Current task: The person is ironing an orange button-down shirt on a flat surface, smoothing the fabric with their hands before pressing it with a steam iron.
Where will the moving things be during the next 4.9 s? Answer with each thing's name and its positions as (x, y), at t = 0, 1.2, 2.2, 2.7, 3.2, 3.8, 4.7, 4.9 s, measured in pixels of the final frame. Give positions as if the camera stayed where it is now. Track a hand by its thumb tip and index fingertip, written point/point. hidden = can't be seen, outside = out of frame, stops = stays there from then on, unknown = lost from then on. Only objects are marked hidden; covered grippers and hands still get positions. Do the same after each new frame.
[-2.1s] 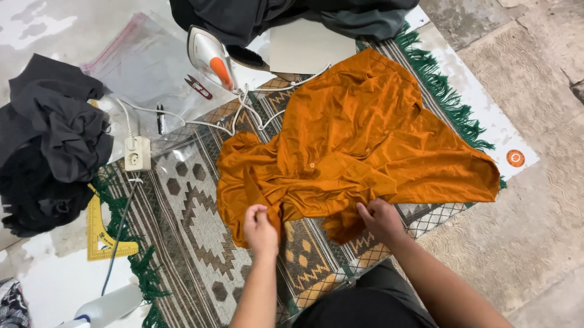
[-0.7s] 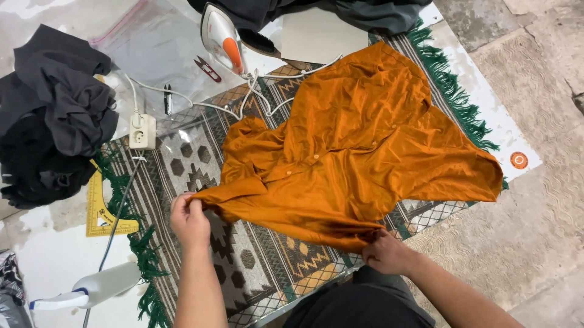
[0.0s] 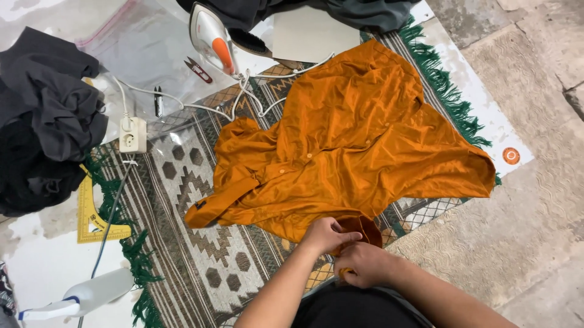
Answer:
orange button-down shirt: (345, 149) (346, 151) (337, 161) (340, 158) (347, 148) (365, 137) (361, 137) (365, 135)
left hand: (363, 235)/(342, 237) (318, 242)/(319, 249) (272, 269)/(254, 281) (348, 169)/(342, 161) (407, 117)/(412, 112) (441, 74)/(431, 77) (425, 117)/(414, 101) (420, 115)/(414, 103)
right hand: (343, 273)/(340, 281) (331, 301)/(322, 292) (362, 226)/(361, 221) (422, 153)/(418, 147) (421, 129)/(425, 118) (448, 112)/(448, 112) (481, 183)/(486, 181) (488, 180)/(495, 175)

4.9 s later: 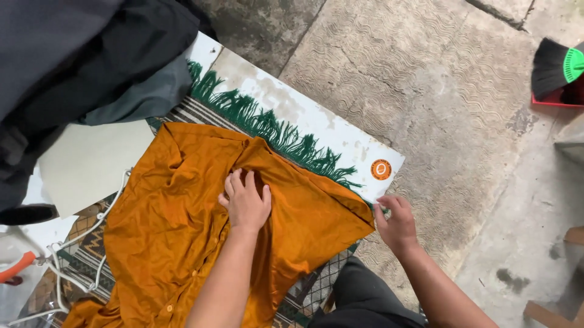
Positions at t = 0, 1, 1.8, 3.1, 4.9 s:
orange button-down shirt: (212, 253) (214, 252) (214, 251) (214, 260) (211, 288)
left hand: (265, 186)/(254, 172) (314, 193)/(318, 185) (318, 193)/(313, 178) (344, 222)/(344, 224) unknown
right hand: (374, 207)/(376, 203) (326, 196)/(326, 190) (354, 171)/(350, 173) (364, 234)/(372, 206) (301, 288)/(318, 282)

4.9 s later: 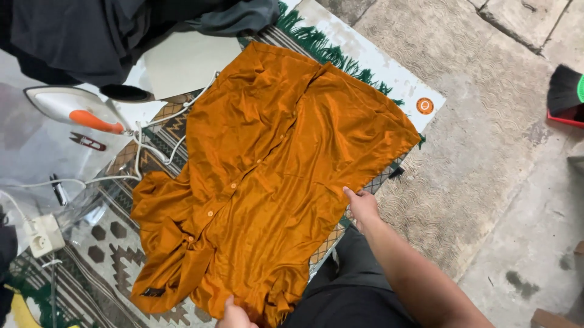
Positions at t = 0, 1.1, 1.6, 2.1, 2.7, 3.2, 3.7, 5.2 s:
orange button-down shirt: (265, 182) (268, 191) (258, 191) (259, 180) (276, 168) (282, 152) (290, 141) (283, 163)
right hand: (347, 186)/(359, 192) (341, 199)/(340, 207) (371, 171)/(370, 176) (367, 159)/(372, 144) (374, 158)/(377, 156) (395, 152)/(399, 153) (392, 166)/(397, 168) (397, 154)/(398, 153)

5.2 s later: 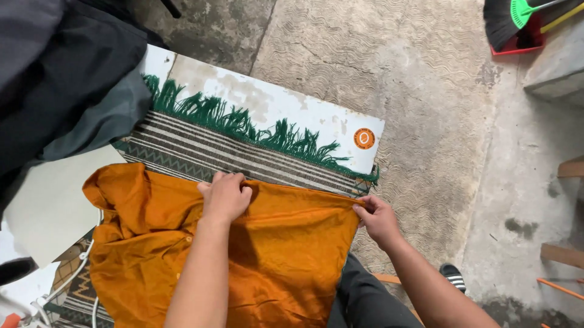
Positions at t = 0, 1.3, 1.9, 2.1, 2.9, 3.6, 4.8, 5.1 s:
orange button-down shirt: (228, 278) (230, 266) (225, 275) (220, 280) (209, 308) (209, 279) (190, 291) (183, 299)
left hand: (242, 188)/(242, 187) (239, 163)/(244, 166) (260, 183)/(256, 168) (269, 202)/(262, 183) outside/(230, 326) (216, 183)/(219, 181) (143, 235)/(125, 240) (129, 216)/(124, 208)
right hand: (354, 207)/(355, 201) (354, 191)/(359, 189) (343, 199)/(349, 183) (321, 214)/(322, 190) (300, 181)/(296, 169) (243, 172)/(238, 166) (199, 168)/(195, 164) (154, 178)/(152, 167)

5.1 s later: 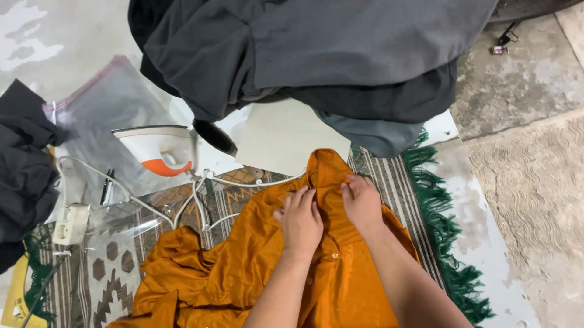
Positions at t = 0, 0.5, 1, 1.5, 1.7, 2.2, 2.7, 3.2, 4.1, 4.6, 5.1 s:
orange button-down shirt: (278, 292) (283, 279) (289, 273) (288, 270) (288, 281) (282, 287) (280, 278) (276, 283) (287, 256) (291, 259) (299, 260)
left hand: (313, 200)/(315, 191) (317, 169)/(323, 166) (326, 142)/(328, 121) (253, 227)/(239, 216) (243, 230)/(232, 229) (227, 185)/(222, 183) (298, 217)/(292, 202) (297, 244)/(284, 219) (308, 143)/(307, 149) (334, 126)/(335, 129) (337, 165)/(336, 153)
right hand: (344, 187)/(350, 177) (346, 166)/(351, 160) (326, 182)/(342, 164) (359, 180)/(366, 166) (365, 176)/(371, 170) (309, 234)/(314, 207) (354, 201)/(353, 204) (381, 218)/(398, 234) (393, 242)/(386, 231) (387, 235)/(393, 228) (389, 231)/(397, 225)

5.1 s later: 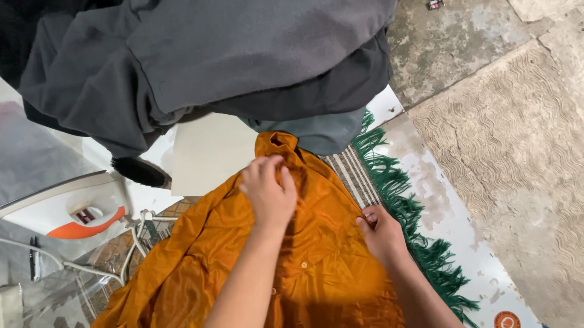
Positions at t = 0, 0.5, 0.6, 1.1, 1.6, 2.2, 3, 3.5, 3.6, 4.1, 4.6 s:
orange button-down shirt: (269, 282) (269, 292) (268, 304) (273, 307) outside outside outside (248, 316) (247, 315) (244, 318) outside
left hand: (285, 173)/(280, 161) (306, 272)/(299, 255) (267, 296)/(259, 282) outside outside outside outside outside outside outside outside
right hand: (358, 223)/(364, 215) (372, 214)/(372, 210) (371, 215)/(374, 207) (360, 293)/(362, 280) outside outside outside (357, 298)/(369, 289) (376, 299)/(397, 286) outside/(285, 320) outside

